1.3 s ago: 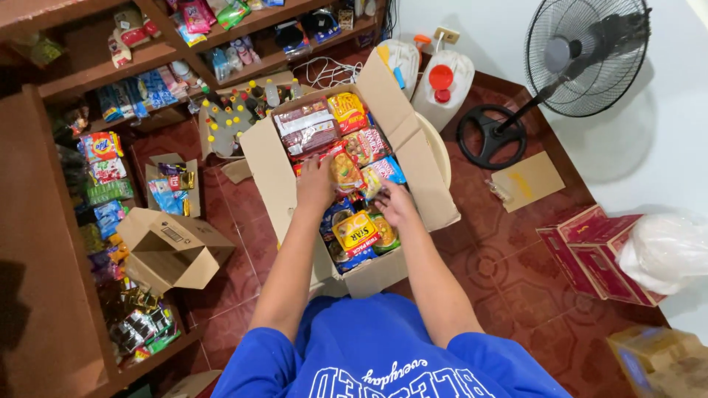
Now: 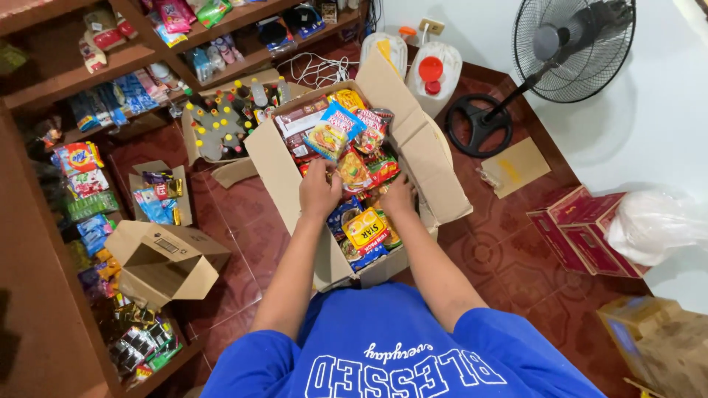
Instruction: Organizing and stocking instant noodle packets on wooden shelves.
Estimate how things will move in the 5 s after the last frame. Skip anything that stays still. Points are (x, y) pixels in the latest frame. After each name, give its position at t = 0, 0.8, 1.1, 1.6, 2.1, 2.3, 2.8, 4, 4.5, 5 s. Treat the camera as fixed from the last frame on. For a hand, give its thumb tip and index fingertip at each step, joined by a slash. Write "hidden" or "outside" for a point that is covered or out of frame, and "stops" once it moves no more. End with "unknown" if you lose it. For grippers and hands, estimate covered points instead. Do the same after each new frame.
light green noodle packet: hidden (404, 148) (413, 160) (409, 153) (384, 153) (369, 158) (307, 193) (5, 361) outside outside
light green noodle packet: (391, 235) (404, 221) (401, 226) (403, 195) (376, 170) (366, 173) (309, 202) (16, 365) outside outside
left hand: (335, 172)/(332, 166) (392, 218)/(392, 205) (387, 227)/(386, 215) (391, 206)/(392, 186) (369, 161)/(351, 151) (345, 160)/(341, 153) (296, 201)/(291, 191) (11, 390)/outside outside outside
right hand: (379, 192)/(404, 173) (409, 150)/(416, 136) (428, 157)/(422, 147) (437, 140)/(427, 134) (419, 147)/(380, 147) (374, 169)/(370, 153) (316, 189)/(312, 172) (4, 319)/(2, 325) outside outside

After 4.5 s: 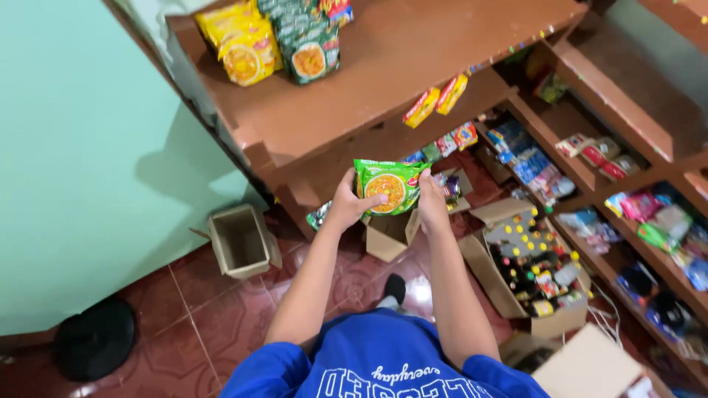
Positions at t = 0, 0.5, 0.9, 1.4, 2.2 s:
light green noodle packet: (391, 182) (416, 108) (412, 62) (383, 2) outside
light green noodle packet: (388, 189) (415, 116) (410, 71) (386, 17) outside
left hand: (385, 199)/(372, 169) (416, 122)/(393, 99) (407, 72)/(391, 59) (379, 28)/(358, 3) outside
right hand: (428, 169)/(418, 168) (426, 103)/(429, 88) (423, 60)/(424, 50) (388, 24)/(390, 1) outside

